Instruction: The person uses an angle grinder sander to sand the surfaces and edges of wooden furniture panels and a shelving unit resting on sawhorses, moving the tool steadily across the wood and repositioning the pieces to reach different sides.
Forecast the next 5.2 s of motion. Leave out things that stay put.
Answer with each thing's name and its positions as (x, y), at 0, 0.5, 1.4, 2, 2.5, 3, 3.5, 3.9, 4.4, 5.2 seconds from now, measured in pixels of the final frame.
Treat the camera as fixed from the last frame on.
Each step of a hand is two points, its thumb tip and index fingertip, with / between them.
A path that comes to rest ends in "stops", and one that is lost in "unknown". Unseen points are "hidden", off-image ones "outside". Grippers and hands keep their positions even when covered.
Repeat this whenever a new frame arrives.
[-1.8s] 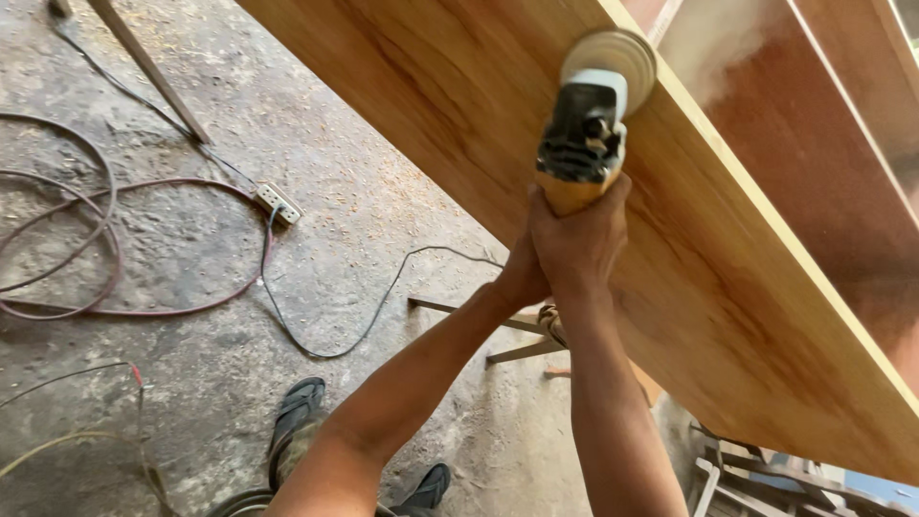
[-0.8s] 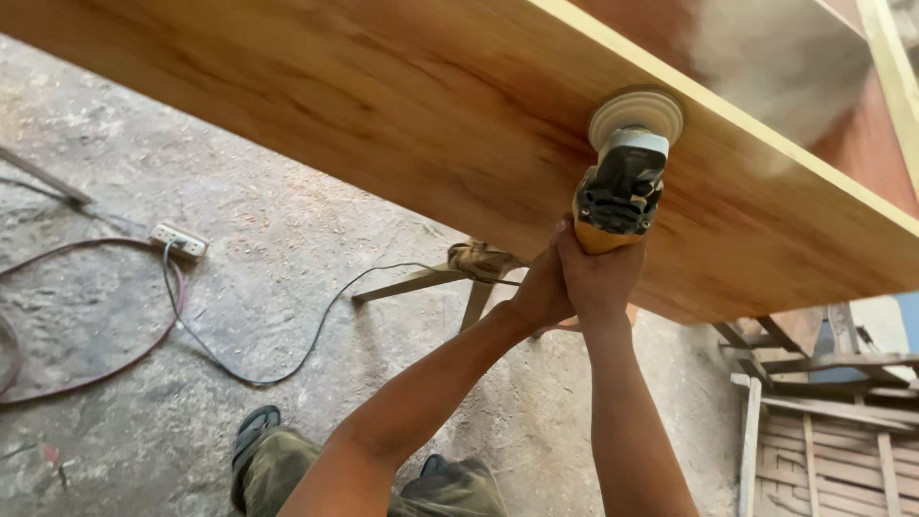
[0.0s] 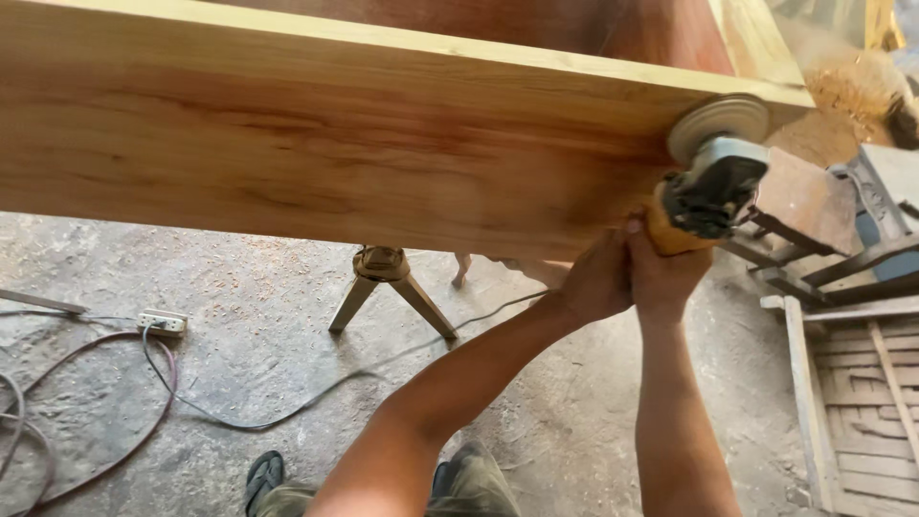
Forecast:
yellow angle grinder with sanding disc: (701, 198) (701, 354) (617, 454) (516, 425) (335, 340) outside outside outside outside outside
left hand: (648, 264)/(647, 224) (628, 435)/(639, 347) (165, 65)/(32, 41) (95, 117)/(71, 61) (148, 365)/(156, 263) outside outside outside outside outside
right hand: (635, 220)/(654, 210) (646, 360)/(664, 342) (600, 433)/(615, 392) (470, 448)/(512, 399) (288, 360)/(341, 317) outside outside outside outside outside

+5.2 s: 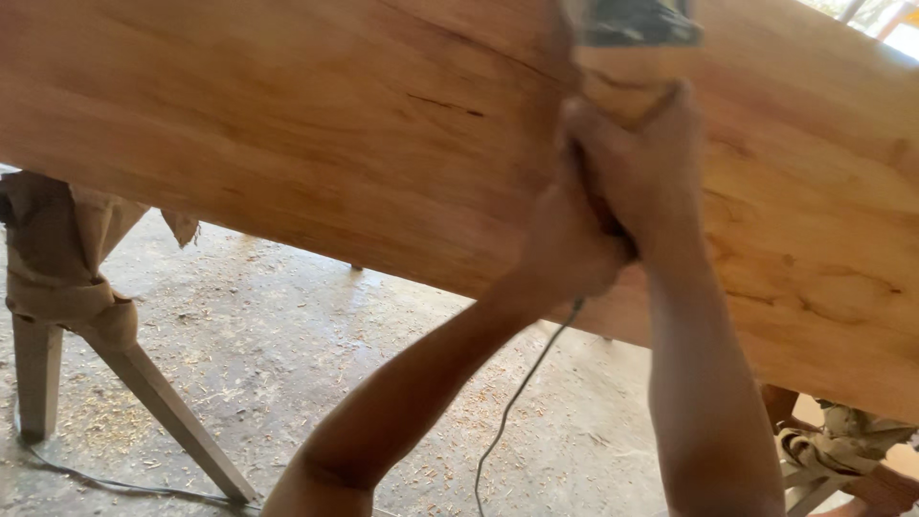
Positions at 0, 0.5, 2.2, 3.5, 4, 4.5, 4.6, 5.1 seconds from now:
yellow angle grinder with sanding disc: (632, 55) (543, 57) hidden outside outside (590, 29) (626, 42) (549, 11)
left hand: (642, 229)/(559, 109) (614, 220)/(535, 117) (777, 301)/(734, 184) (528, 181)/(461, 30) (418, 126)/(340, 20) (580, 211)/(531, 61) (601, 223)/(565, 73) (534, 196)/(493, 62)
right hand: (575, 105)/(594, 98) (519, 109)/(571, 80) unknown

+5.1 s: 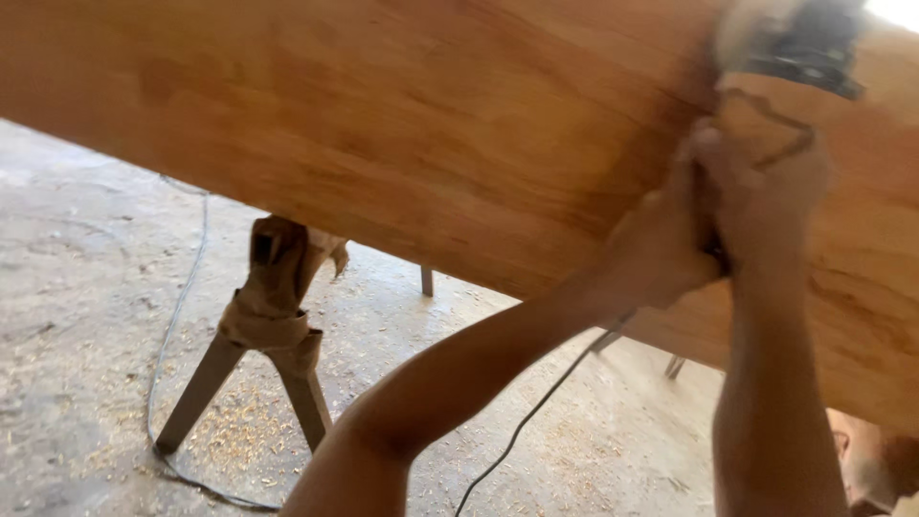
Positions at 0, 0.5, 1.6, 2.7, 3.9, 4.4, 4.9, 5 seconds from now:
yellow angle grinder with sanding disc: (783, 93) outside outside outside outside outside (723, 57) (705, 42)
left hand: (736, 255)/(690, 129) (590, 150)/(512, 59) (552, 148)/(472, 46) (477, 78)/outside (442, 66)/outside (581, 140)/(491, 26) (671, 227)/(630, 96) (659, 213)/(622, 78)
right hand: (709, 135)/(718, 121) (492, 42)/(550, 2) (459, 26)/outside outside outside (486, 17)/outside (650, 87)/(665, 84) (633, 80)/(648, 77)

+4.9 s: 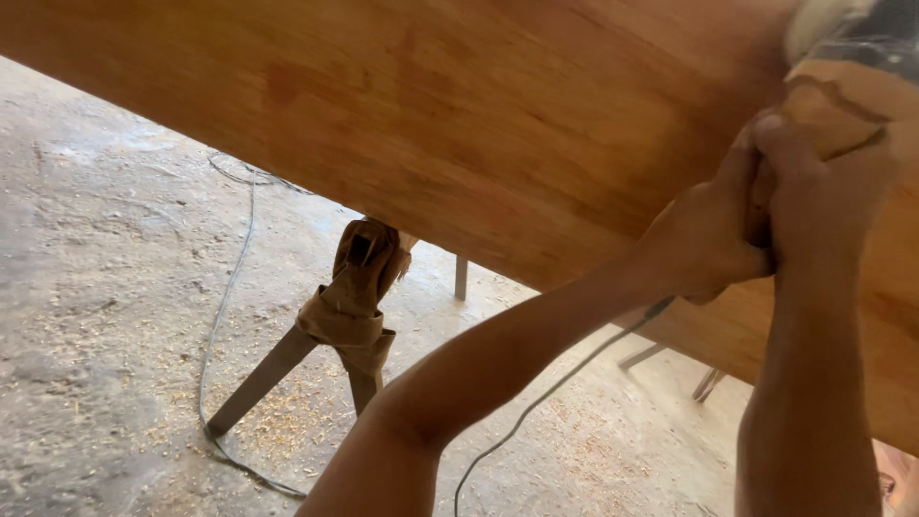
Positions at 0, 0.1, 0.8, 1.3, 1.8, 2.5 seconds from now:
yellow angle grinder with sanding disc: (847, 93) (828, 77) (629, 5) outside (749, 49) outside
left hand: (768, 258)/(730, 123) (756, 243)/(726, 105) (650, 174)/(574, 67) (577, 115)/(498, 20) (749, 214)/(679, 93) (873, 351)/(893, 200)
right hand: (762, 117)/(777, 116) (742, 108)/(756, 106) (576, 59)/(636, 16) (492, 11)/outside (690, 83)/(729, 55) (901, 225)/outside

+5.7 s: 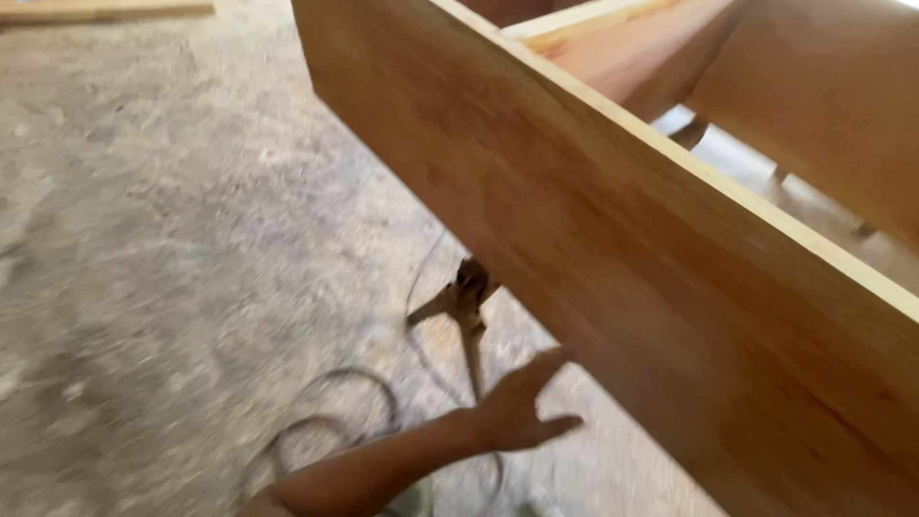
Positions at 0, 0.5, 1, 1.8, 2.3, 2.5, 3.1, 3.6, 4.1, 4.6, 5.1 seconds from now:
yellow angle grinder with sanding disc: hidden outside outside (497, 362) (450, 260) (436, 210) (502, 236) (444, 172) (542, 266) (610, 334) (566, 274)
left hand: (576, 422)/(569, 350) outside outside (366, 402)/(430, 344) (392, 172)/(420, 124) (488, 17)/outside (499, 7)/(529, 16) (500, 4)/(526, 14) outside/(517, 10) outside/(510, 6) outside/(505, 7)
right hand: (782, 505)/(783, 484) outside outside (429, 327)/(492, 336) (409, 229)/(442, 242) (393, 196)/(426, 193) (466, 217)/(500, 224) (417, 166)/(455, 174) (498, 239)/(533, 253) (568, 297)/(596, 310) (524, 247)/(565, 259)

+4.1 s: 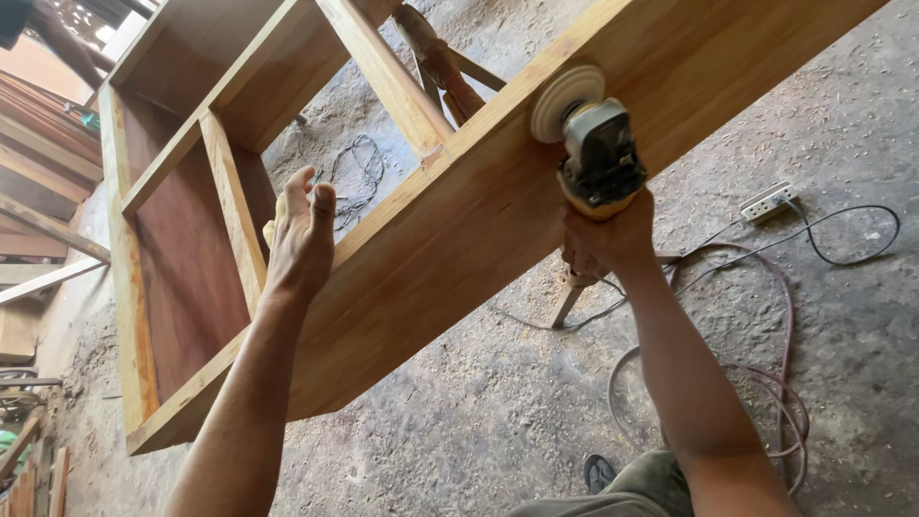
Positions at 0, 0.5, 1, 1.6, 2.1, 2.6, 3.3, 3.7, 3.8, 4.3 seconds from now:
yellow angle grinder with sanding disc: (600, 165) (695, 98) (622, 138) (764, 48) (696, 84) (545, 204) (661, 113) (747, 76) (685, 117) (492, 382)
left hand: (319, 187)/(306, 168) (315, 193)/(298, 176) (308, 196)/(296, 182) (301, 204)/(286, 194) (306, 200)/(292, 188) (307, 188)/(297, 173) (316, 197)/(303, 181) (320, 199)/(305, 178) (320, 189)/(306, 170) outside/(475, 448)
right hand: (562, 210)/(579, 175) (641, 140)/(659, 112) (584, 181)/(601, 140) (710, 86)/(733, 53) (644, 133)/(664, 94) (521, 247)/(534, 198) (620, 165)/(638, 123) (688, 121)/(713, 89) (633, 155)/(656, 122) (474, 434)/(484, 403)

